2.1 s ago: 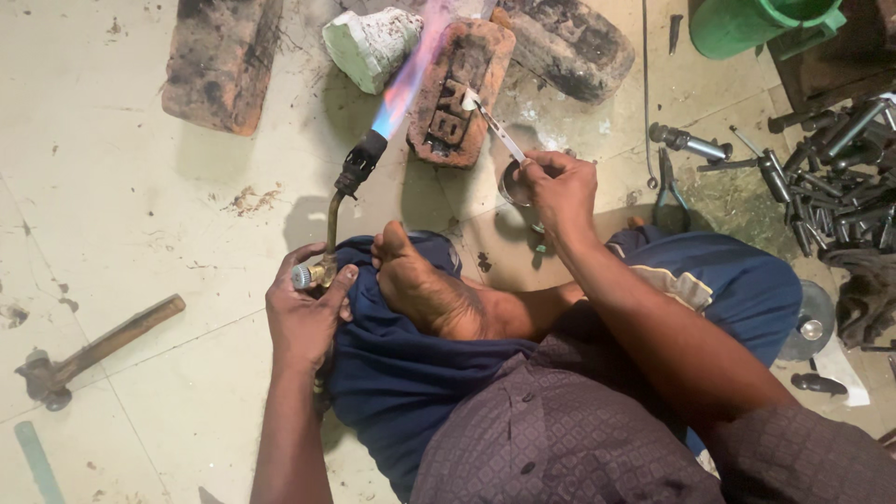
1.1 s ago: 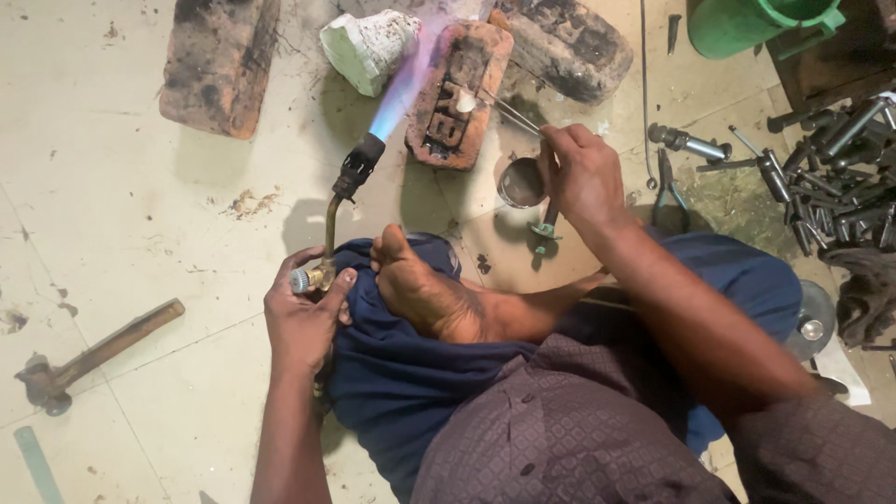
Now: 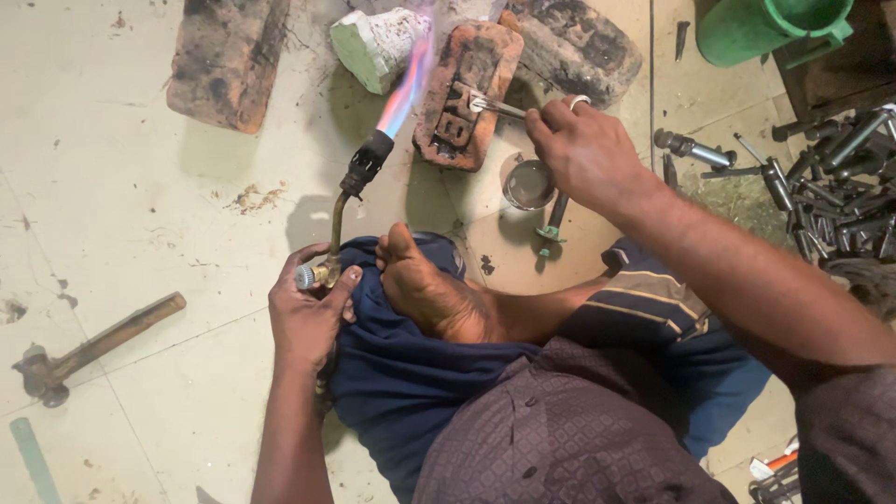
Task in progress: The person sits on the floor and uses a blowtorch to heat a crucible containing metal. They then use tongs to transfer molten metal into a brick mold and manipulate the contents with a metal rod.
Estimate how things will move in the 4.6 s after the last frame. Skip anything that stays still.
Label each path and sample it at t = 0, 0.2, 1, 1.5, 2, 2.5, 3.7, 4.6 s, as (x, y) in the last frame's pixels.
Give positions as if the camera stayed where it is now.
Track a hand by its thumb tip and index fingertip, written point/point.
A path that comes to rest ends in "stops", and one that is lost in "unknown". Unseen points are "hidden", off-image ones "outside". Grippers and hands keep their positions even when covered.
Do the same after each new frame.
gas blowtorch with brass neck: (337, 224) (336, 224) (335, 223) (335, 223) (336, 224) (336, 222) (337, 222) (321, 216)
metal tweezers: (507, 109) (501, 107) (515, 92) (505, 101) (508, 96) (506, 101) (508, 181) (523, 121)
red brick stamped RB: (468, 97) (468, 97) (468, 97) (468, 97) (468, 97) (468, 97) (470, 95) (487, 93)
small silvery metal disc: (477, 102) (470, 105) (484, 53) (475, 62) stops
right hand: (548, 149)/(534, 114) (547, 144)/(527, 108) (536, 111)/(530, 110) (527, 120)/(523, 119) (531, 117)/(529, 114) (531, 123)/(527, 120) (525, 211)/(527, 195) (548, 144)/(536, 123)

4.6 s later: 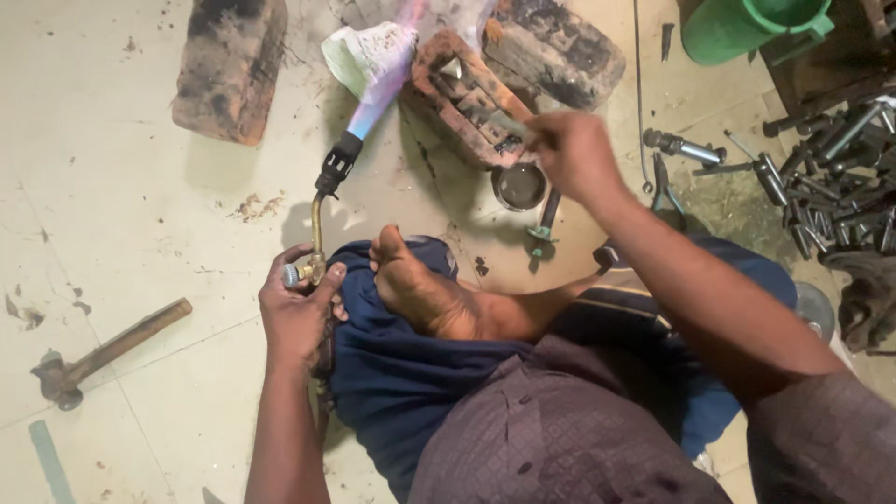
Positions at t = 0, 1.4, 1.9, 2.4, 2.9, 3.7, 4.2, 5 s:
metal tweezers: (510, 125) (467, 98) (456, 106) (476, 101) (478, 97) (499, 110) (499, 109) (554, 208)
small silvery metal disc: (451, 67) (449, 72) (436, 73) (435, 73) (441, 71) (467, 85) stops
right hand: (535, 146)/(522, 126) (490, 136)/(489, 134) (476, 141)/(474, 135) (499, 125)/(503, 115) (498, 109)/(499, 102) (524, 128)/(525, 123) (521, 130)/(524, 122) (575, 228)/(575, 220)

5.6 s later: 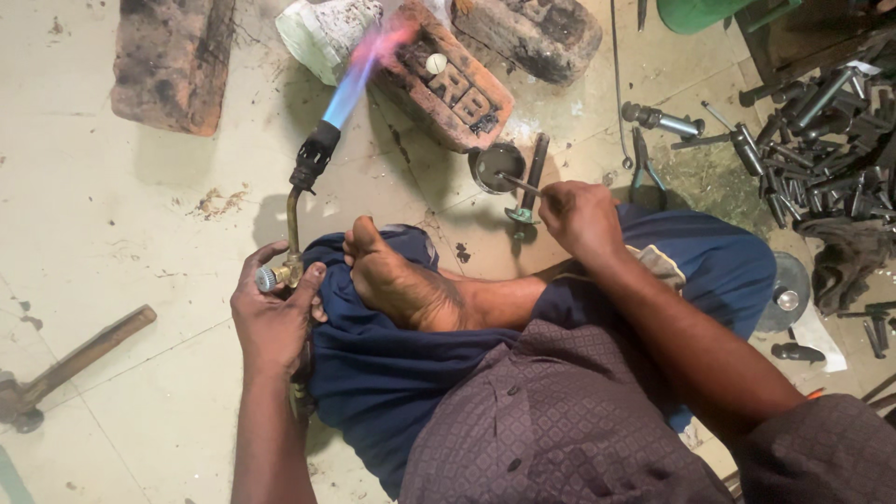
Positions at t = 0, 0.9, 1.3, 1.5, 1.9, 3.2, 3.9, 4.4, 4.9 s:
metal tweezers: (522, 185) (524, 173) (525, 174) (525, 178) (538, 145) (462, 89) (460, 85) (456, 76) (494, 101)
right hand: (545, 201)/(546, 195) (542, 195)/(540, 184) (545, 193)/(546, 183) (544, 192)/(544, 180) (572, 159)/(568, 158) (491, 114)/(495, 115) (482, 109)/(485, 103) (482, 101)/(483, 100) (519, 119)/(525, 110)

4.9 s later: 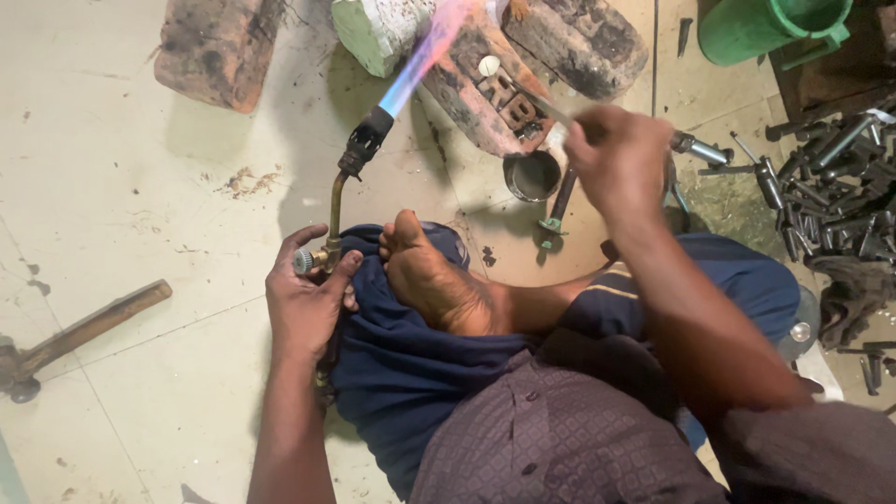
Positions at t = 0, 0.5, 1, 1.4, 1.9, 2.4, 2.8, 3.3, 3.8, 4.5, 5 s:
metal tweezers: (547, 109) (558, 193) (580, 154) (525, 89) (510, 80) (509, 78) (508, 78) (547, 110) (520, 87) (513, 83) (525, 90)
right hand: (571, 129)/(576, 122) (573, 210)/(577, 203) (611, 175)/(610, 178) (550, 104)/(555, 96) (528, 107)/(531, 106) (519, 98)/(526, 97) (521, 104)/(525, 105) (574, 132)/(578, 127) (534, 113)/(538, 106) (526, 104)/(532, 101) (545, 111)/(548, 104)

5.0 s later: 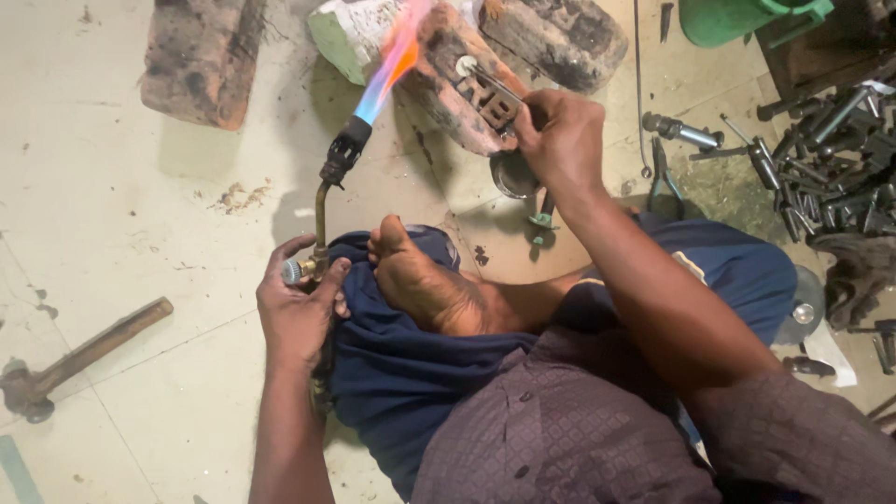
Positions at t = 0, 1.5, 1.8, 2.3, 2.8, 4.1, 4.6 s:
metal tweezers: (501, 88) (559, 140) (525, 115) (492, 85) (492, 84) (504, 84) (512, 96)
right hand: (523, 108)/(526, 100) (584, 165)/(591, 154) (550, 138)/(555, 128) (511, 105)/(518, 98) (513, 99)/(517, 95) (529, 100)/(533, 94) (538, 121)/(541, 113)

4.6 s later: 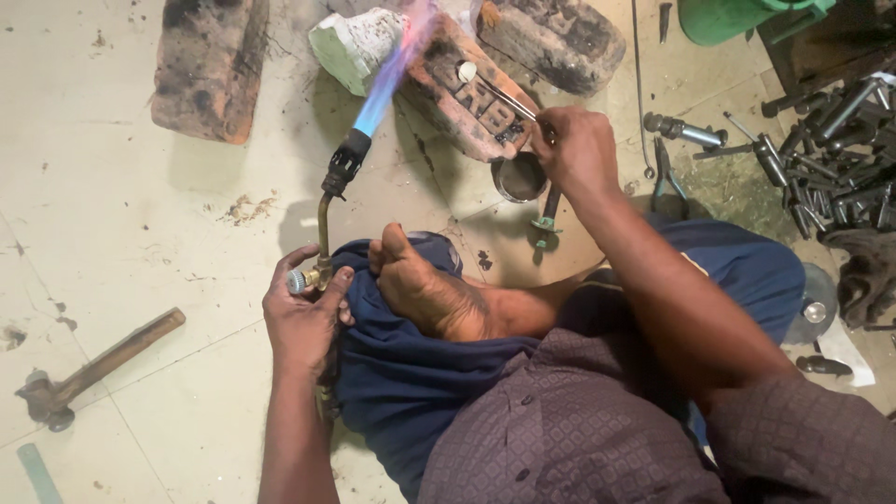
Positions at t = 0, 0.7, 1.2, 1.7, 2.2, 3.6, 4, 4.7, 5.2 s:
metal tweezers: (510, 102) (496, 96) (502, 95) (532, 101) (505, 89) (505, 94) stops
right hand: (536, 126)/(539, 118) (524, 126)/(522, 119) (527, 118)/(528, 112) (538, 117)/(533, 103) (533, 109)/(532, 105) (530, 108)/(527, 110) (531, 112)/(532, 109) (533, 108)/(532, 110) (530, 133)/(534, 121)

